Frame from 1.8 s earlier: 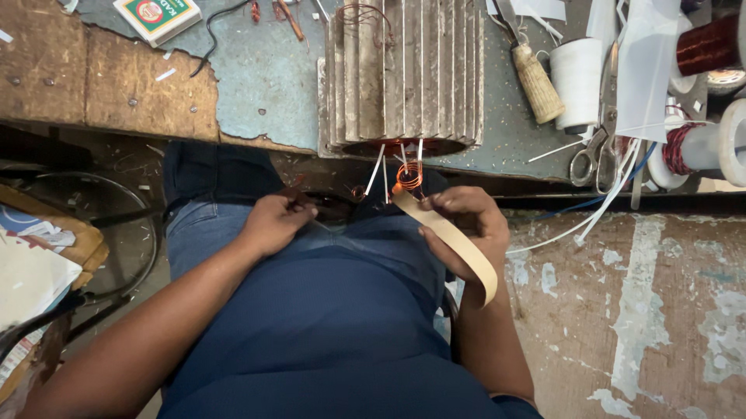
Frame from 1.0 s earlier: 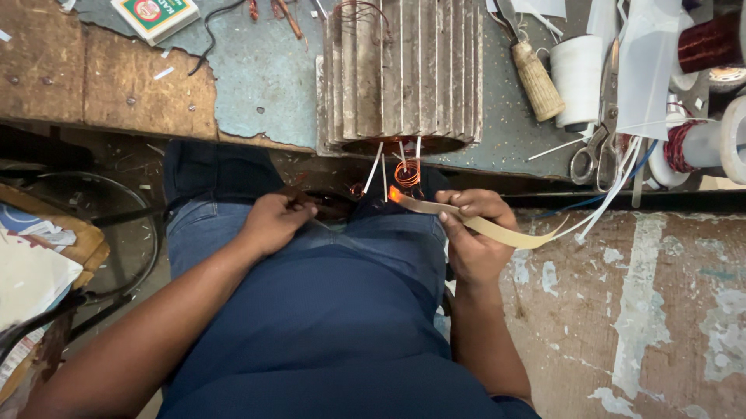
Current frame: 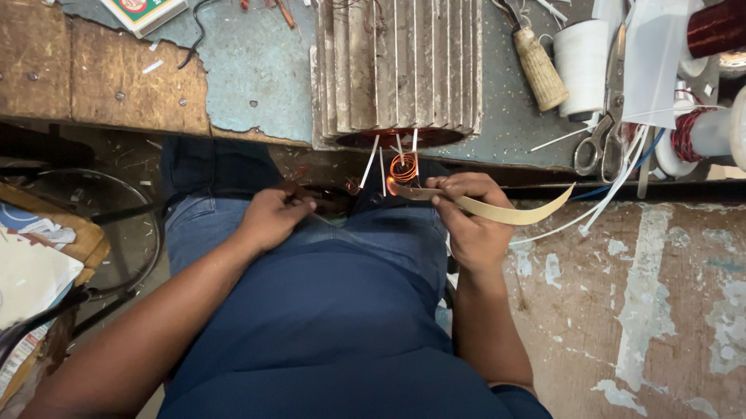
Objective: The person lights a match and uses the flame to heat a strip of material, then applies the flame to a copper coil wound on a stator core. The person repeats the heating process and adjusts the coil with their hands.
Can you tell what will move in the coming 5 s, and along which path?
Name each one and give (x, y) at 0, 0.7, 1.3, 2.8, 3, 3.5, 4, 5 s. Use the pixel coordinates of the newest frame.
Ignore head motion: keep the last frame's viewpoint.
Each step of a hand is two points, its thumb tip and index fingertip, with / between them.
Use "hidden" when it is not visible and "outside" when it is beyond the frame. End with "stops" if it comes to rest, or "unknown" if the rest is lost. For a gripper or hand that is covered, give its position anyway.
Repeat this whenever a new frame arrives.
tan flexible strip: (487, 211) (492, 215) (505, 208) (515, 199) stops
right hand: (436, 199)/(451, 191) (439, 194)/(449, 189) (456, 186)/(472, 186) (461, 176)/(481, 174) (461, 177)/(483, 174) (465, 175)/(486, 170) (466, 177)/(487, 173) (467, 178)/(491, 173)

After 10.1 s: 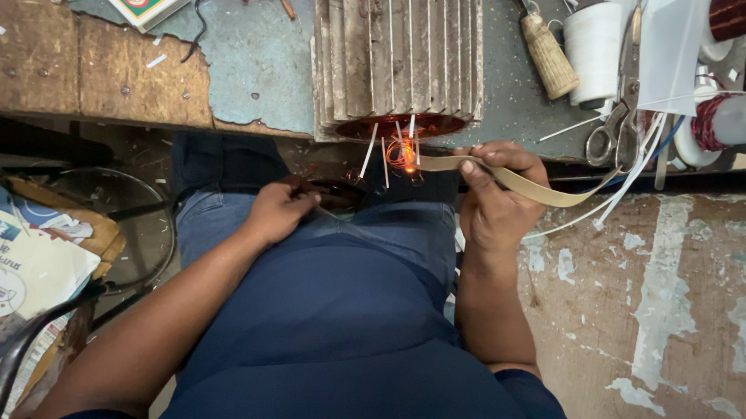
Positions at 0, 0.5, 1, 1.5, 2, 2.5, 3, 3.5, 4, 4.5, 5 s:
tan flexible strip: (521, 185) (520, 183) (520, 188) (523, 185) (522, 188) (519, 189) (521, 186) (521, 186) (519, 188) (529, 217) (530, 212)
right hand: (467, 164)/(493, 158) (468, 163)/(493, 160) (466, 164)/(490, 161) (469, 164)/(493, 160) (466, 165)/(492, 161) (464, 168)/(492, 162) (466, 166)/(493, 161) (465, 164)/(490, 160) (461, 166)/(488, 162) (471, 197)/(497, 194) (475, 192)/(502, 188)

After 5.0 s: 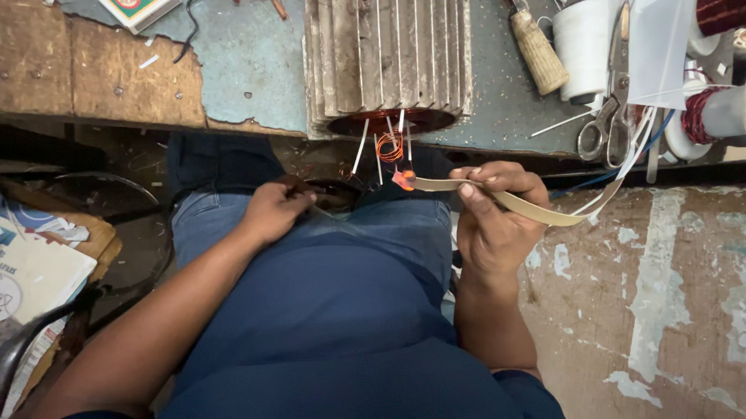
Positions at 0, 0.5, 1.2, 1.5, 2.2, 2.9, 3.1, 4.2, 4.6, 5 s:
tan flexible strip: (521, 207) (520, 207) (523, 205) (522, 205) (520, 207) (519, 202) (521, 205) (499, 207) stops
right hand: (467, 189)/(493, 184) (467, 185)/(493, 183) (468, 185)/(495, 182) (467, 185)/(494, 182) (465, 185)/(490, 182) (466, 185)/(490, 181) (468, 184)/(495, 181) (445, 185)/(471, 184) stops

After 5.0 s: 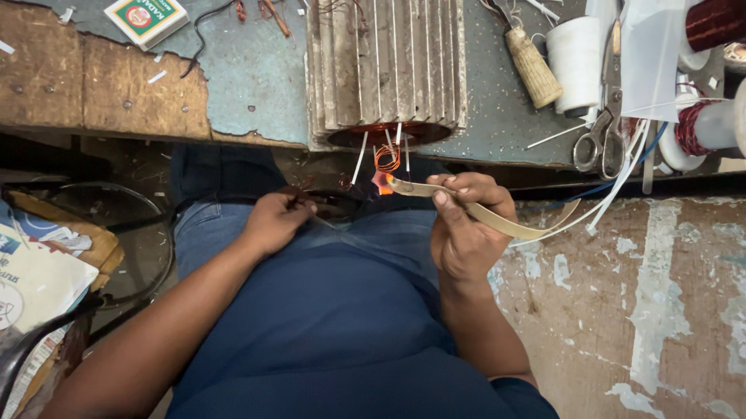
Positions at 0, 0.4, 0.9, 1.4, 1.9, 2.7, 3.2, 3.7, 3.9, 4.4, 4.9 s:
tan flexible strip: (490, 218) (488, 216) (488, 216) (491, 215) (492, 213) (479, 214) (459, 222) (338, 182) (330, 173) hidden hidden
large metal scissors: (610, 111) (610, 111) (610, 111) (610, 111) (610, 111) (610, 111) (610, 111) (610, 111) (610, 111) outside (649, 88)
left hand: (313, 209)/(309, 208) (314, 209)/(310, 209) (313, 209)/(309, 210) (313, 210)/(309, 208) (314, 208)/(310, 206) (309, 197)/(307, 195) (307, 204)/(304, 201) (334, 208)/(329, 191) (334, 190)/(332, 183) (307, 178)/(305, 159) (287, 169)/(288, 157)
right hand: (440, 197)/(464, 196) (438, 194)/(464, 194) (438, 195)/(462, 195) (441, 194)/(465, 193) (441, 194)/(467, 193) (441, 199)/(461, 197) (409, 198)/(413, 196) (342, 195)/(354, 172) (351, 184)/(348, 167) (602, 131)/(624, 121) (583, 180)/(588, 182)

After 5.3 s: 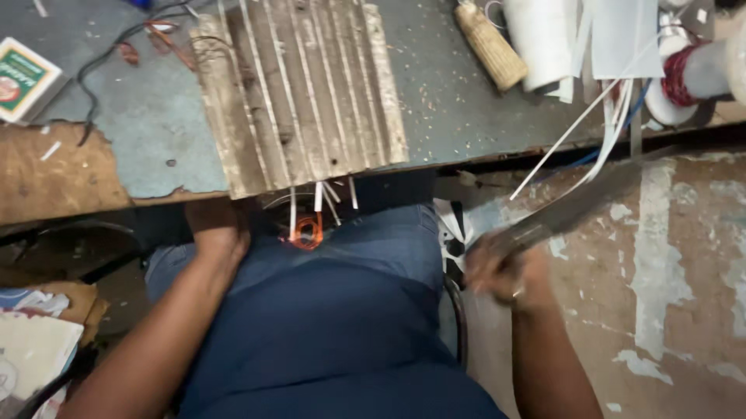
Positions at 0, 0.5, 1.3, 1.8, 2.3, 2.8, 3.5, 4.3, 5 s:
tan flexible strip: hidden hidden hidden hidden hidden hidden (72, 375) outside (102, 331)
large metal scissors: (539, 227) (311, 229) (301, 236) (314, 241) (285, 234) (290, 233) (508, 296) (373, 77) (373, 77)
green and white matchbox: (21, 79) (21, 79) (21, 79) (21, 79) (21, 79) (21, 79) (21, 79) (223, 230) (285, 245)
left hand: (208, 172)/(214, 158) (212, 169)/(211, 164) (221, 180)/(192, 174) (199, 189)/(188, 182) (203, 183)/(197, 176) (194, 188)/(203, 176) (155, 317)/(164, 327) (114, 382)/(29, 358) (176, 370)/(191, 335)
right hand: (481, 283)/(490, 257) (330, 230)/(344, 251) (313, 225)/(316, 242) (331, 235)/(337, 248) (303, 224)/(303, 229) (309, 220)/(303, 226) (519, 326)/(521, 310) (328, 302)/(331, 278) (254, 320)/(235, 280)

